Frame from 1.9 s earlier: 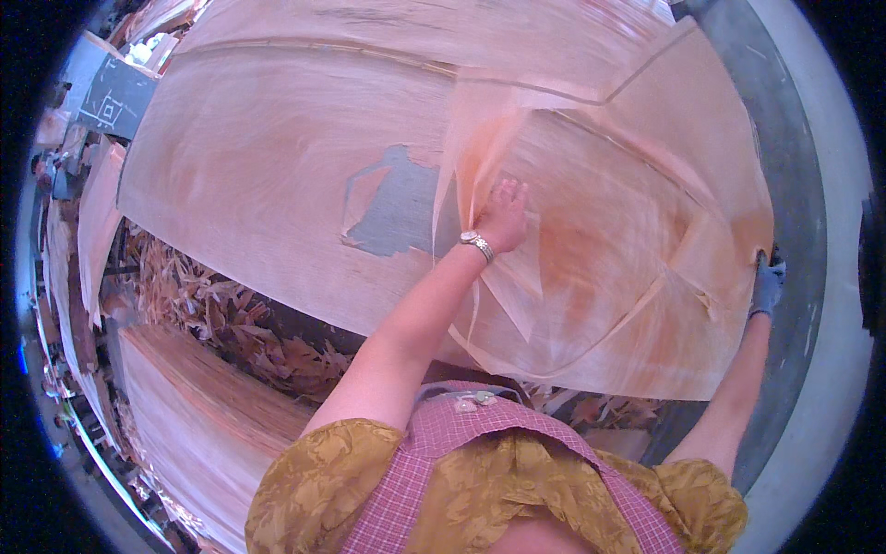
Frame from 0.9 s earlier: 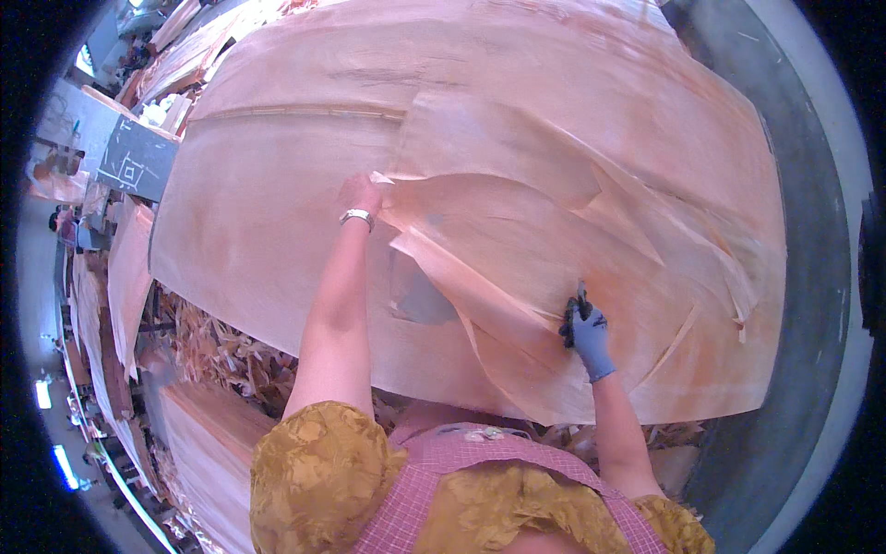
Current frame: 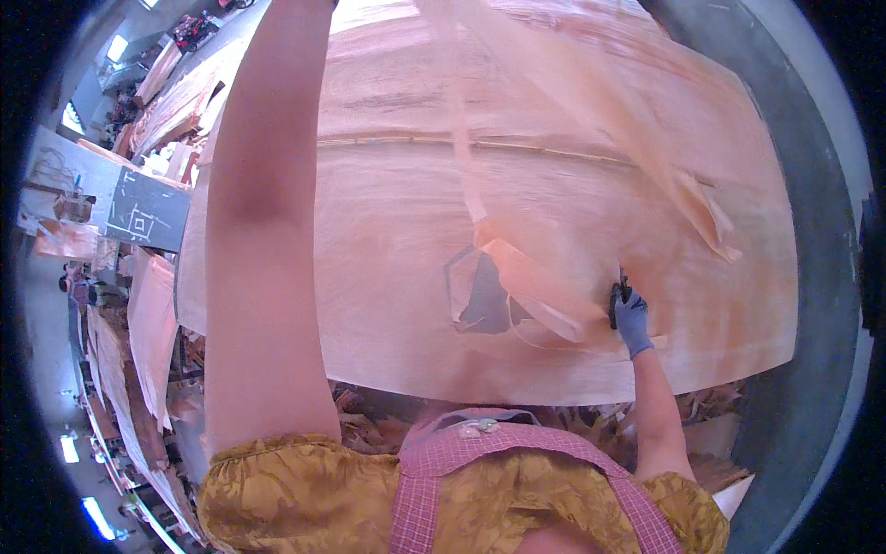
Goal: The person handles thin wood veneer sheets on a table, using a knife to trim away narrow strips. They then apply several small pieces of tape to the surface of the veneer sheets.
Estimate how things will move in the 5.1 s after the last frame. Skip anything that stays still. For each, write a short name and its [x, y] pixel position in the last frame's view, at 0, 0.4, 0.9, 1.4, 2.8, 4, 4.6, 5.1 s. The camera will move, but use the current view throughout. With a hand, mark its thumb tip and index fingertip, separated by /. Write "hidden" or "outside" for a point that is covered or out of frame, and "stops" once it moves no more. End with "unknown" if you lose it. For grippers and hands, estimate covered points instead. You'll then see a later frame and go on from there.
small utility knife: [623, 281] [617, 281] [621, 282] [620, 279] [622, 276] [653, 168] [791, 250] [728, 144]
large ragged veneer sheet: [595, 97] [619, 131] [619, 131] [619, 131] [619, 131] [619, 131] [616, 139] [540, 124]
rounded veneer patch: [543, 277] [525, 284] [533, 283] [542, 298] stops
long curled veneer strip: hidden [482, 322] [432, 249] [290, 148] [350, 143] [350, 143] [350, 143] [315, 163]
left hand: outside [461, 186]/[441, 188] [418, 207]/[411, 214] [356, 118]/[346, 81] [539, 308]/[522, 264] [537, 304]/[521, 273] [490, 85]/[497, 95] [367, 160]/[379, 156]
right hand: [615, 288]/[619, 296] [614, 289]/[619, 299] [616, 290]/[620, 299] [613, 288]/[616, 297] [615, 287]/[615, 299] [660, 175]/[657, 169] [790, 254]/[791, 237] [740, 156]/[735, 140]

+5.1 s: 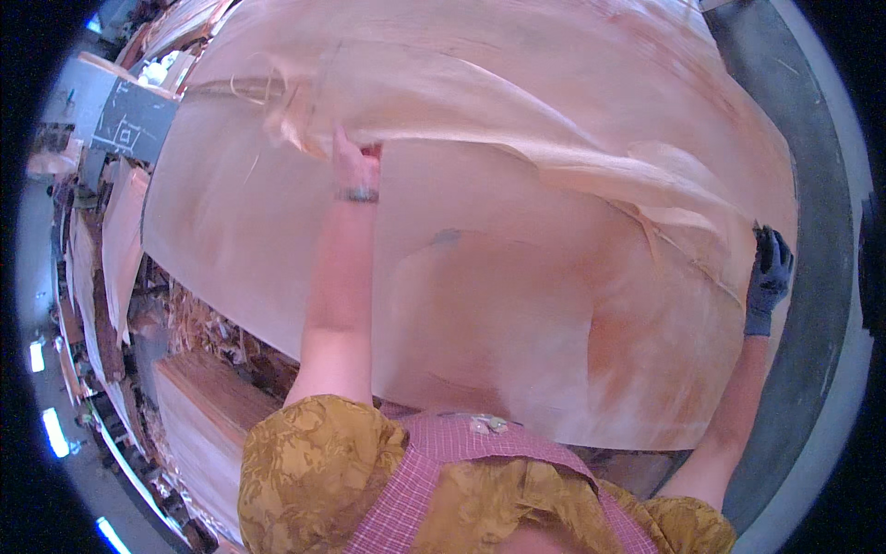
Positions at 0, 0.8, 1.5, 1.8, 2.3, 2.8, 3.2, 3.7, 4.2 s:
small utility knife: [759, 233] [722, 234] [435, 253] [553, 228] [417, 232] [586, 254] [592, 168] [650, 173] [682, 14]
large ragged veneer sheet: [554, 145] [541, 211] [514, 210] [514, 210] [514, 210] [514, 210] [528, 212] [520, 251] [576, 102]
long curled veneer strip: [284, 118] [301, 184] [301, 184] [301, 184] [301, 184] [301, 184] [301, 184] [301, 184] [266, 112]
left hand: [347, 120]/[363, 116] [447, 282]/[453, 284] [416, 250]/[392, 233] [430, 248]/[388, 231] [430, 246]/[375, 223] [429, 250]/[379, 227] [425, 247]/[361, 226] [425, 245]/[353, 224] [340, 57]/[295, 35]
right hand: [766, 252]/[769, 233] [718, 244]/[721, 228] [455, 262]/[455, 252] [564, 230]/[562, 227] [436, 225]/[428, 223] [597, 261]/[597, 250] [592, 179]/[601, 172] [644, 196]/[649, 182] [661, 25]/[658, 29]

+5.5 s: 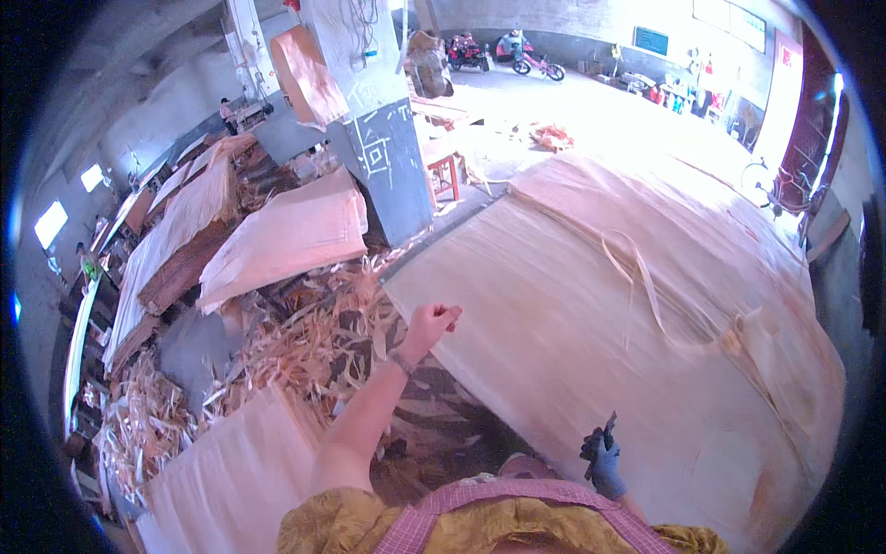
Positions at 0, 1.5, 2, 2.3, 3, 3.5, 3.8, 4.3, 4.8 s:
small utility knife: [609, 428] [426, 92] [432, 137] [441, 129] [442, 118] [424, 140] [471, 205] [586, 412] [676, 485]
white tape strip: hidden [425, 168] [406, 165] [420, 158] [429, 147] [418, 151] [406, 218] [516, 407] [667, 467]
left hand: [457, 311]/[455, 321] [408, 257]/[412, 266] [394, 194]/[395, 177] [418, 52]/[417, 35] [421, 30]/[415, 25] [432, 112]/[437, 117] [447, 161]/[459, 177] [580, 375]/[574, 373] [699, 418]/[696, 414]
right hand: [597, 429]/[590, 437] [411, 102]/[416, 104] [421, 142]/[421, 145] [430, 133]/[432, 136] [432, 122]/[434, 127] [422, 135]/[428, 135] [445, 198]/[461, 194] [562, 396]/[573, 392] [666, 479]/[662, 478]

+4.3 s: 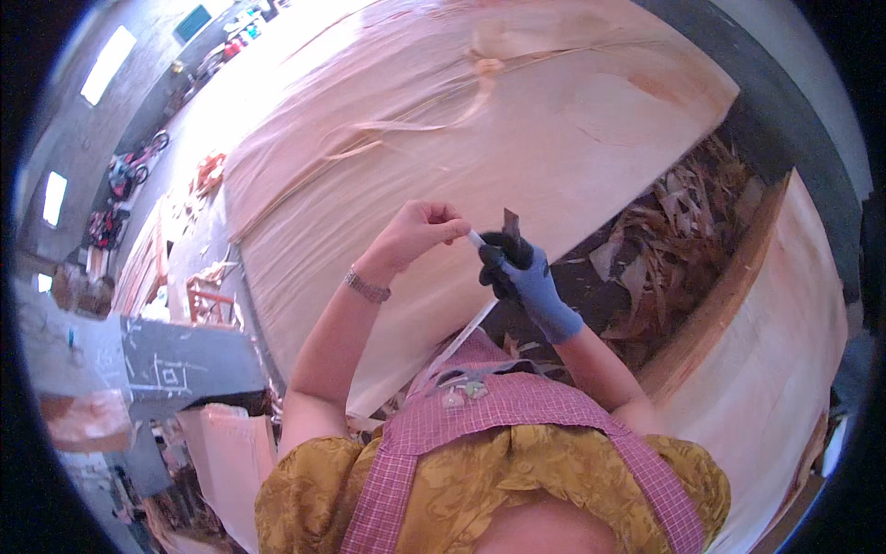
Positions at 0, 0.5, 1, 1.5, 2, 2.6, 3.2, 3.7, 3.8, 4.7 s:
small utility knife: [512, 230] [607, 159] [599, 124] [598, 124] [649, 167] [688, 128] [697, 152] [686, 118] [664, 116] [762, 131]
rounded veneer patch: [540, 132] [540, 132] [540, 132] [540, 132] [540, 132] [540, 132] [540, 132] [602, 118] [596, 115] [614, 102]
white tape strip: [482, 307] [583, 163] [588, 136] [630, 163] [635, 168] [686, 151] [685, 148] [675, 119] [662, 111] [739, 134]
small tapered veneer piece: hidden hidden hidden hidden hidden hidden hidden hidden [652, 112] [750, 108]
left hand: [467, 225]/[461, 232] [546, 120]/[540, 122] [532, 113]/[526, 116] [566, 133]/[562, 121] [637, 169]/[636, 151] [636, 148]/[636, 137] [672, 126]/[667, 114] [657, 97]/[654, 95] [651, 90]/[647, 89] [671, 102]/[663, 90]
right hand: [485, 252]/[483, 239] [597, 167]/[592, 171] [597, 133]/[595, 139] [604, 131]/[604, 132] [644, 173]/[642, 178] [681, 130]/[677, 131] [690, 152]/[685, 152] [676, 121]/[676, 122] [665, 118]/[666, 112] [757, 131]/[763, 131]

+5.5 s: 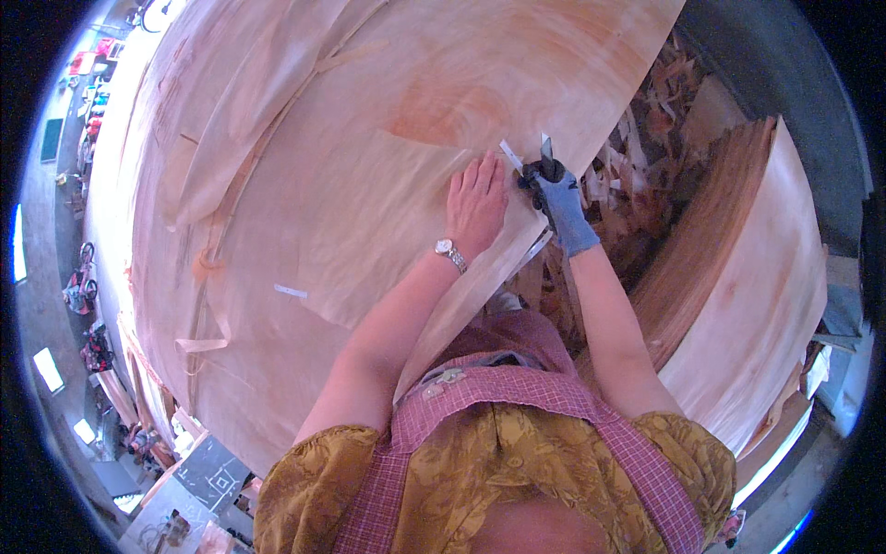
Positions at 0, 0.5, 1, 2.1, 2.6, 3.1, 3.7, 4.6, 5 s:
small utility knife: [547, 151] [550, 151] [548, 151] [399, 96] [398, 103] [304, 161] [275, 195] [329, 161] [463, 203]
white tape strip: [512, 158] [516, 159] [514, 155] [463, 133] [458, 138] [358, 161] [282, 221] [336, 185] [451, 228]
left hand: [505, 197]/[499, 160] [517, 212]/[500, 165] [516, 207]/[520, 160] [422, 152]/[380, 125] [420, 151]/[395, 121] [328, 189]/[296, 180] [283, 246]/[266, 239] [343, 209]/[315, 195] [355, 236]/[332, 212]
right hand: [530, 168]/[527, 170] [532, 169]/[529, 167] [531, 171]/[530, 170] [396, 120]/[416, 100] [400, 119]/[418, 117] [311, 172]/[321, 153] [285, 211]/[291, 215] [342, 179]/[353, 177] [467, 224]/[468, 229]

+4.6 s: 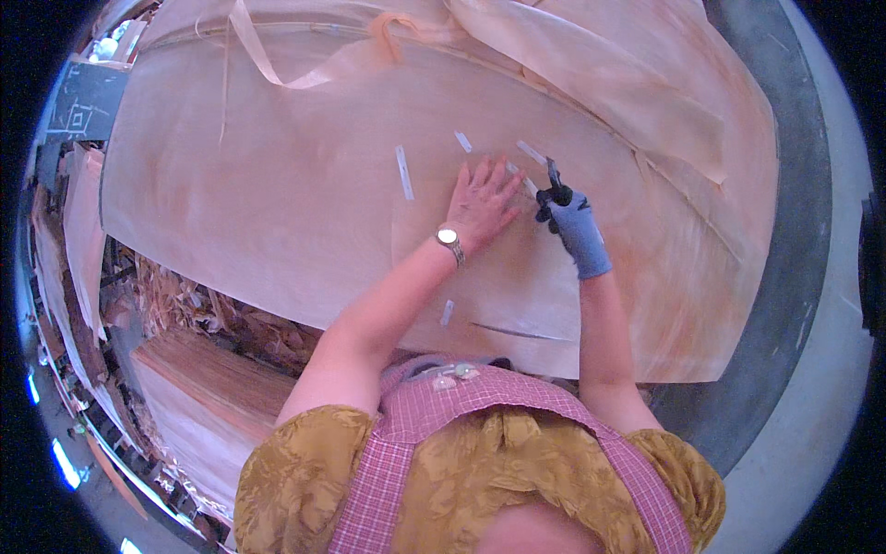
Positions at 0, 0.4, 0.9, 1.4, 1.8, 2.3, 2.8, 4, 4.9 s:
small utility knife: [554, 176] [546, 316] [546, 355] [532, 372] [542, 366] [538, 333] [539, 329] [541, 328] [457, 217]
white tape strip: [529, 186] [520, 311] [523, 341] [511, 356] [524, 352] [517, 321] [518, 321] [517, 318] [444, 234]
left hand: [512, 206]/[521, 172] [496, 236]/[520, 210] [490, 333]/[509, 319] [496, 320]/[501, 315] [482, 373]/[507, 344] [491, 362]/[513, 338] [509, 330]/[522, 320] [497, 355]/[518, 335] [457, 307]/[446, 274]
right hand: [540, 196]/[540, 203] [531, 325]/[524, 326] [525, 357]/[519, 355] [511, 374]/[510, 368] [525, 369]/[523, 365] [521, 339]/[516, 334] [518, 337]/[514, 335] [521, 336]/[517, 333] [448, 241]/[452, 231]

